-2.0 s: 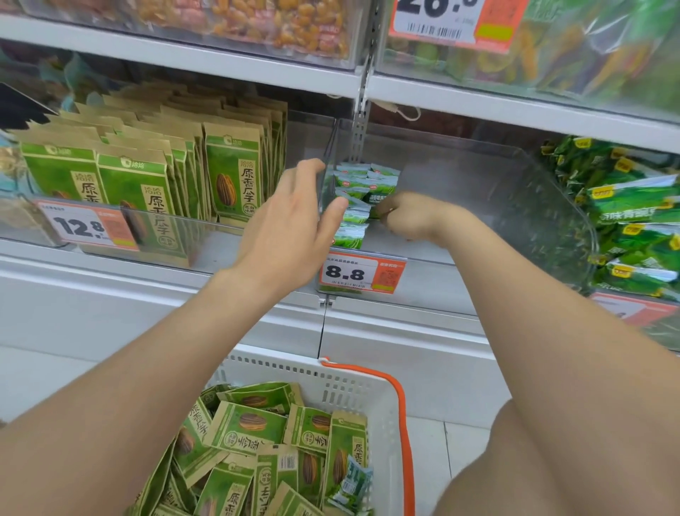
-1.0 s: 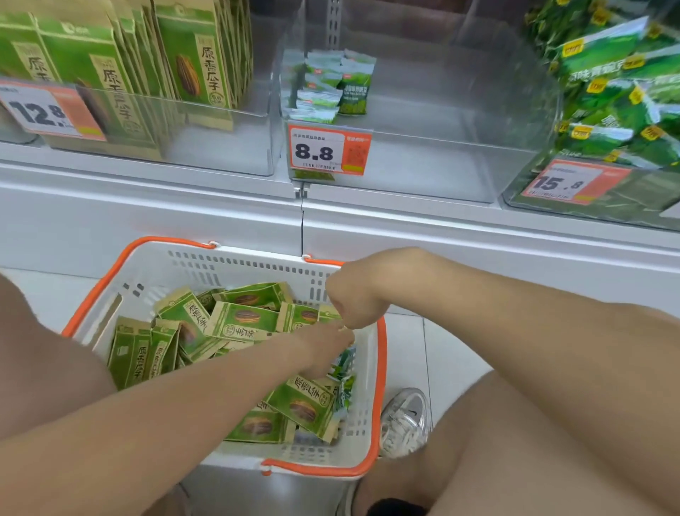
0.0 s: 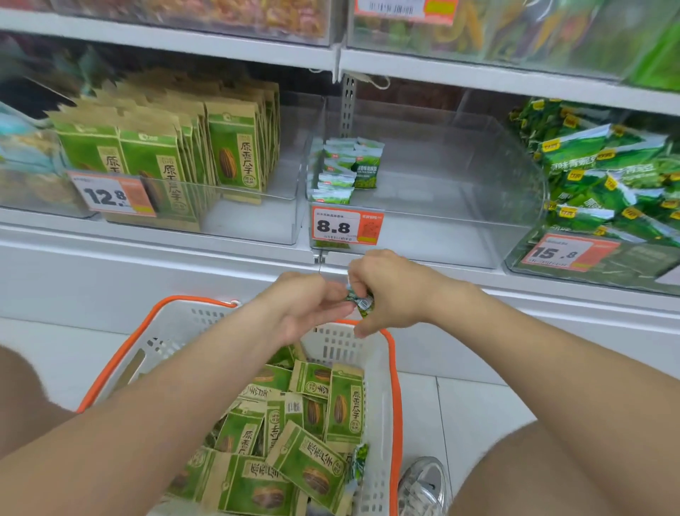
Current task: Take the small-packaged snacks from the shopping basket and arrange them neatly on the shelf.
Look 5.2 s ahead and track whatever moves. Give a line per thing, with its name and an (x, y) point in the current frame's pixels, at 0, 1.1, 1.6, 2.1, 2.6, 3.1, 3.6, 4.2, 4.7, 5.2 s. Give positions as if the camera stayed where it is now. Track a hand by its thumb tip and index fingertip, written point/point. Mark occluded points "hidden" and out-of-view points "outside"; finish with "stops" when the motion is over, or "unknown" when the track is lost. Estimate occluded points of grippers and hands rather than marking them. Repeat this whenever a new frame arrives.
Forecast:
small green pea snack packet: (361, 302) (374, 148) (370, 176) (364, 165) (367, 167) stops
small green pea snack packet: (359, 462) (359, 462) (359, 462) (359, 462) (359, 462) (359, 462) (359, 462) (356, 430) (351, 318) (347, 249)
left hand: (342, 297)/(345, 294) (319, 167)/(313, 159) (322, 188)/(324, 178) (319, 189)/(317, 187) (328, 184)/(323, 155) (353, 276)/(341, 262) (362, 450)/(348, 449) (338, 419)/(344, 403) (352, 294)/(349, 289) (327, 217)/(327, 220)
right hand: (354, 333)/(363, 295) (369, 148)/(376, 149) (376, 169)/(383, 170) (358, 171)/(383, 155) (383, 186)/(379, 191) (349, 253)/(362, 263) (376, 386)/(385, 393) (372, 368)/(382, 377) (346, 323)/(352, 302) (341, 259)/(353, 242)

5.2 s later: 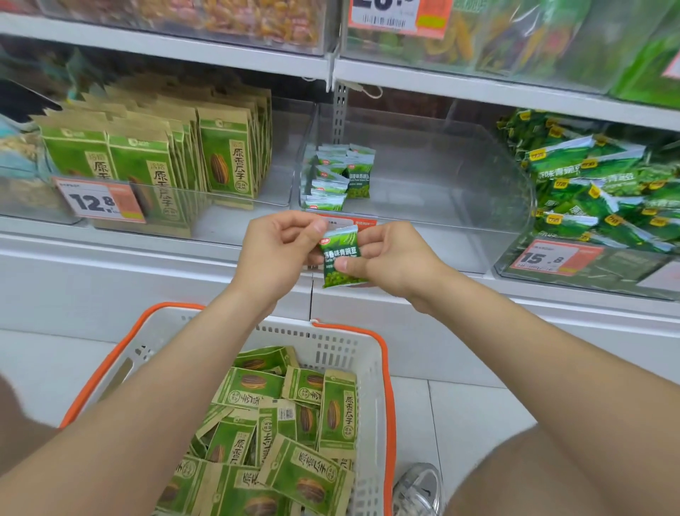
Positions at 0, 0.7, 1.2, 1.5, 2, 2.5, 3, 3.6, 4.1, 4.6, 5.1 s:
small green pea snack packet: (341, 256) (365, 181) (360, 186) (359, 189) (358, 192) (359, 188) (358, 188) (352, 179) (356, 189) stops
left hand: (321, 224)/(321, 227) (312, 191)/(319, 189) (310, 195)/(309, 205) (306, 196)/(309, 173) (315, 193)/(301, 150) (313, 194)/(300, 154) (311, 196)/(298, 157) (311, 187)/(301, 151) (314, 194)/(300, 144) (306, 194)/(298, 150) (279, 358)/(277, 372)
right hand: (335, 266)/(347, 249) (371, 181)/(380, 178) (366, 195)/(374, 185) (371, 194)/(376, 192) (356, 197)/(377, 190) (341, 199)/(368, 182) (347, 192)/(365, 185) (349, 180)/(345, 188) (344, 178)/(343, 174) (353, 151)/(344, 164) (307, 358)/(318, 367)

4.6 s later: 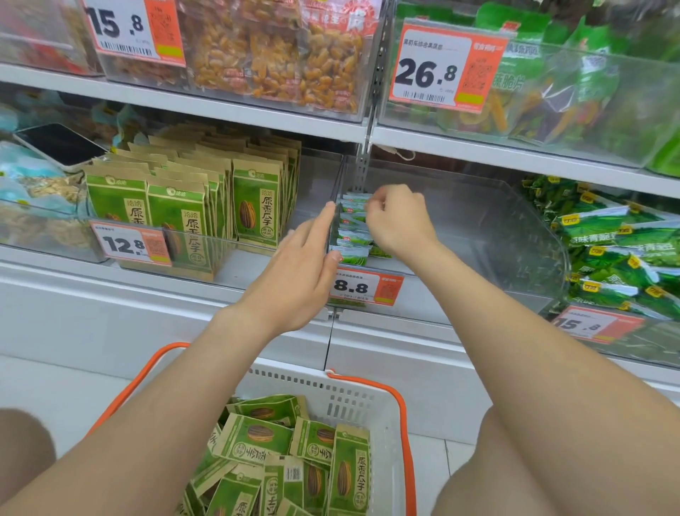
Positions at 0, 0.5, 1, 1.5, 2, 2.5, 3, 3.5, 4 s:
green sunflower seed packet: outside outside outside (293, 442) (270, 268) (250, 209) (238, 209) (245, 209) (233, 211)
left hand: (335, 250)/(329, 205) (293, 415)/(291, 431) outside/(280, 506) (301, 371)/(299, 382) (267, 257)/(262, 230) (253, 275)/(258, 217) (193, 233)/(192, 192) (199, 219)/(201, 197) (211, 320)/(206, 317)
right hand: (382, 207)/(371, 217) (327, 423)/(339, 435) (309, 434)/(313, 439) (320, 385)/(335, 378) (292, 234)/(303, 235) (267, 182)/(271, 198) (252, 205)/(265, 196) (253, 205)/(289, 185) (214, 282)/(225, 283)

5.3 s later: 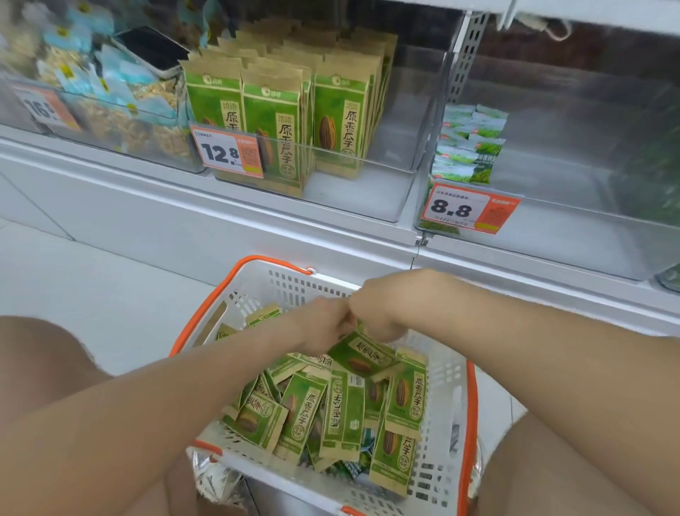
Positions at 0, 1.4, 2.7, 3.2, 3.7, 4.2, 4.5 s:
green sunflower seed packet: (362, 354) (347, 73) (338, 143) stops
green sunflower seed packet: (192, 349) (192, 349) (192, 349) (192, 349) (192, 349) (197, 364) (206, 376)
left hand: (349, 321)/(347, 327) (286, 147)/(297, 121) (253, 327)/(252, 328) (221, 346)/(246, 327) (212, 349)/(228, 333) (225, 356)/(229, 348) (248, 355)/(246, 353)
right hand: (379, 318)/(381, 323) (357, 86)/(367, 70) (318, 316)/(324, 314) (299, 320)/(300, 325) (300, 327)/(300, 330) (298, 335)/(297, 338) (306, 334)/(308, 337)

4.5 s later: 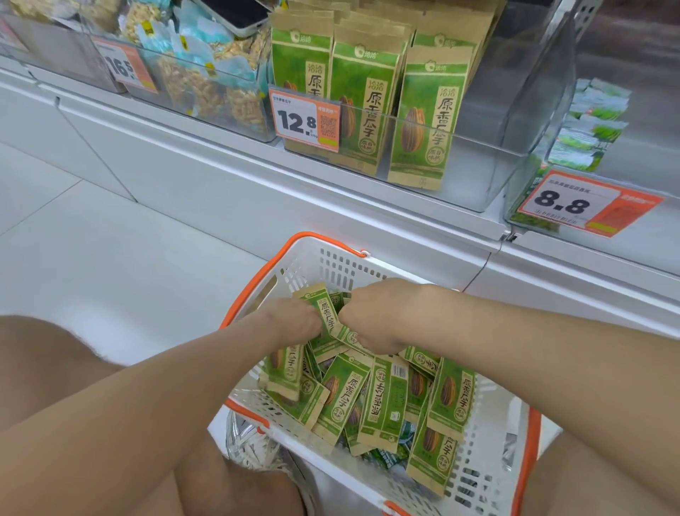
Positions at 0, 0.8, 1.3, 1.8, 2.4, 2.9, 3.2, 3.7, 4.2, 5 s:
green sunflower seed packet: (284, 362) (447, 167) (487, 58) (435, 106) (426, 110) (426, 101) (433, 77) (427, 104) stops
green sunflower seed packet: (292, 348) (292, 348) (292, 348) (292, 348) (292, 348) (292, 348) (292, 348) (292, 348) (288, 356) (405, 264)
left hand: (299, 334)/(298, 332) (406, 168)/(408, 179) (415, 94)/(418, 119) (364, 143)/(391, 101) (371, 134)/(390, 106) (372, 140)/(395, 100) (372, 149)/(380, 128) (326, 340)/(326, 336) (295, 322)/(307, 322) (401, 202)/(390, 198)
right hand: (368, 323)/(370, 327) (411, 184)/(414, 159) (451, 98)/(485, 56) (435, 105)/(455, 91) (409, 119)/(429, 108) (408, 96)/(448, 130) (432, 107)/(446, 103) (393, 319)/(401, 329) (390, 313)/(381, 319) (400, 251)/(400, 252)

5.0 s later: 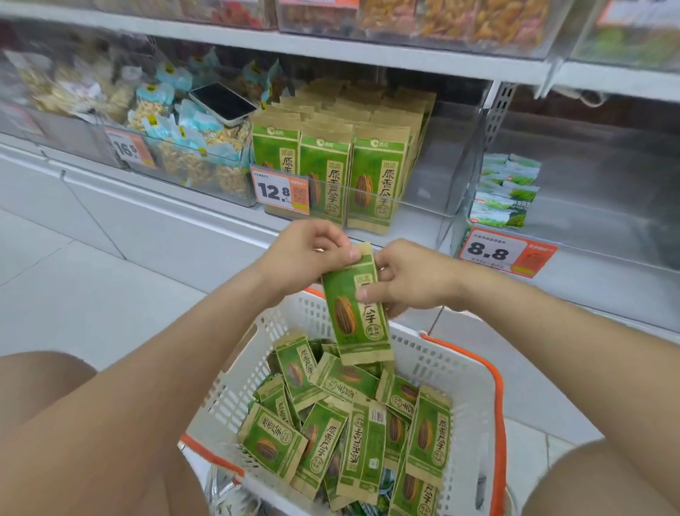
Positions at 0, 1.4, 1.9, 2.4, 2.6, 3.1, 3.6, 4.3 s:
green sunflower seed packet: (356, 305) (374, 181) stops
green sunflower seed packet: (319, 443) (319, 443) (319, 443) (319, 443) (319, 443) (324, 438) (344, 420) (389, 258)
left hand: (358, 255)/(350, 252) (331, 227)/(341, 174) (333, 285)/(341, 272) (302, 406)/(322, 396) (303, 424)/(345, 402) (297, 417)/(342, 427) (336, 389)/(342, 397) (369, 233)/(356, 227)
right hand: (359, 295)/(360, 297) (382, 173)/(395, 178) (394, 216)/(389, 188) (363, 354)/(366, 356) (377, 362)/(372, 367) (370, 360)/(366, 365) (375, 359)/(383, 363) (383, 242)/(393, 254)

